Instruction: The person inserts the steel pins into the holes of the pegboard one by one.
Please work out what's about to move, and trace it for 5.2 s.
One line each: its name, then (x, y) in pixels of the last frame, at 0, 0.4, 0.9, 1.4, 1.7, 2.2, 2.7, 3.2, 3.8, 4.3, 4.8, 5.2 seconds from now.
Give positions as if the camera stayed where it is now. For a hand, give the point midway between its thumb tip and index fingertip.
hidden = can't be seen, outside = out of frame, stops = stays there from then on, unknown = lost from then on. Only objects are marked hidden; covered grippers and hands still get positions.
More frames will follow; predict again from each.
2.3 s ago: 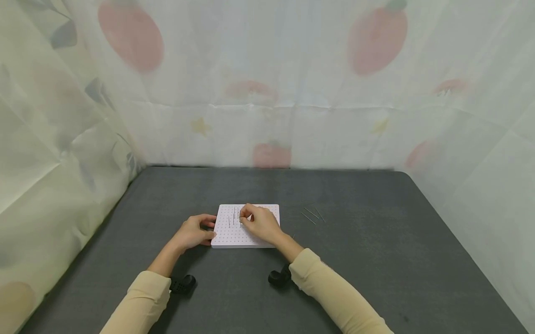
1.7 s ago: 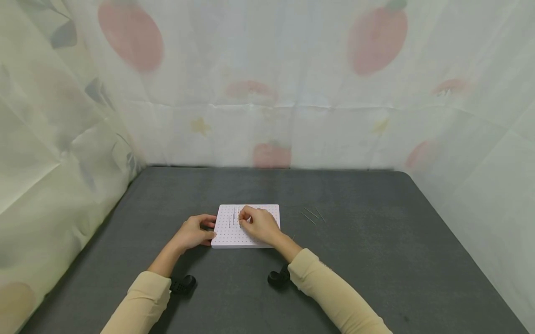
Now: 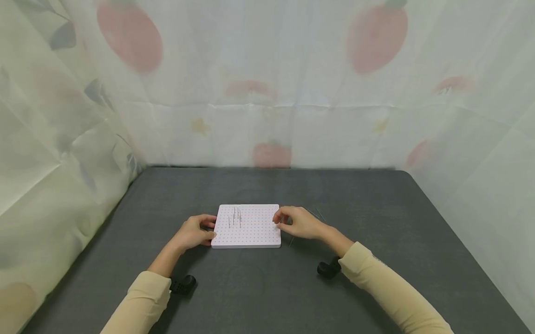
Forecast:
thin steel pin: (290, 244) (290, 244) (290, 244) (290, 244) (291, 243) (291, 243) (291, 243) (289, 241) (282, 225) (276, 217) (268, 216) (258, 214)
right hand: (270, 226) (279, 234) (284, 242) (286, 244) (286, 244) (286, 244) (287, 244) (287, 239) (279, 228) (272, 218) (263, 214) (254, 212)

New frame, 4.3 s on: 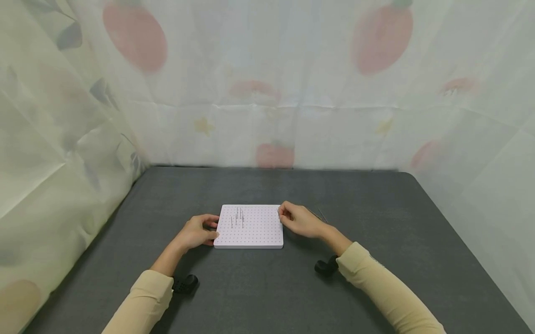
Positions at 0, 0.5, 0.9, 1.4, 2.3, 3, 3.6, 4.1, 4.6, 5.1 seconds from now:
thin steel pin: (278, 217) (270, 216) (261, 214) (254, 213) (248, 212) stops
right hand: (274, 219) (266, 214) (257, 212) (249, 209) (242, 210) (242, 212) (241, 212) (249, 210) (266, 209) (288, 206)

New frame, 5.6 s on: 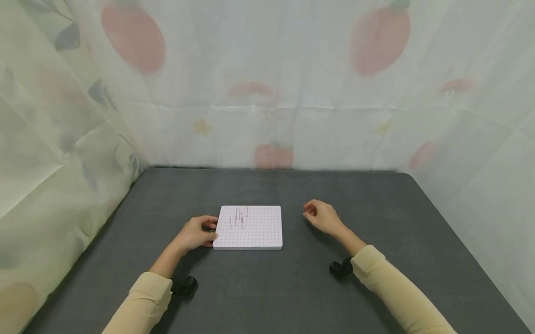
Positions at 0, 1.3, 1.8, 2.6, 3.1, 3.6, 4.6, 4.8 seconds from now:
thin steel pin: hidden (308, 218) (305, 218) (299, 208) (287, 205) (274, 209) (253, 217) (251, 218)
right hand: (299, 213) (303, 219) (303, 220) (295, 209) (282, 205) (269, 207) (248, 213) (247, 214)

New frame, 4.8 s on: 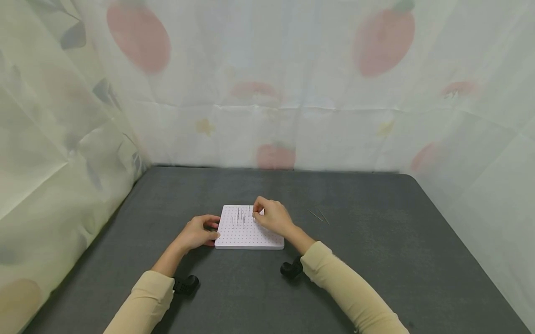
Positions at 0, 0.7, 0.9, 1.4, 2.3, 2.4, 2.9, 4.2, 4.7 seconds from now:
right hand: (249, 214) (247, 217) (247, 217) (247, 217) (271, 211) (274, 210) (294, 203) (317, 213) (318, 216)

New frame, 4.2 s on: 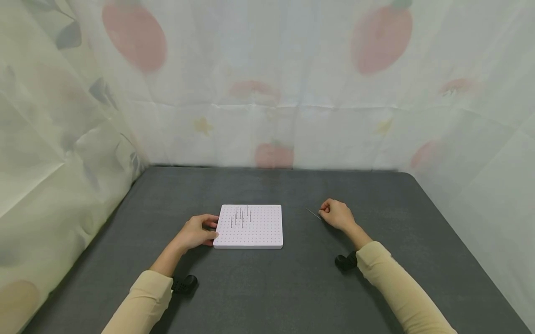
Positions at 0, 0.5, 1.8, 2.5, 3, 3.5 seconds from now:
thin steel pin: (321, 213) (321, 214) (320, 213) (316, 206) (308, 201) hidden
right hand: (316, 212) (317, 215) (317, 215) (314, 207) (304, 201) unknown

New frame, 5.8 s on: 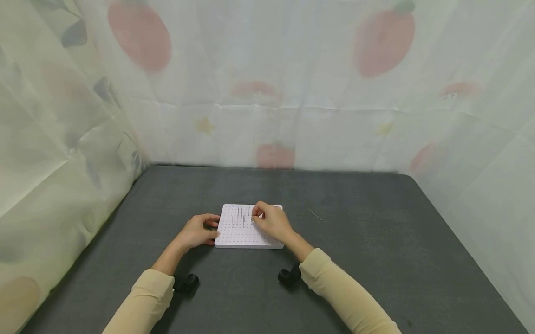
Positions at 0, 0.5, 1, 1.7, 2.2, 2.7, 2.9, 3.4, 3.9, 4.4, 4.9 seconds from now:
right hand: (248, 217) (247, 219) (247, 220) (257, 214) (278, 208) (298, 206) (302, 207) (307, 212) stops

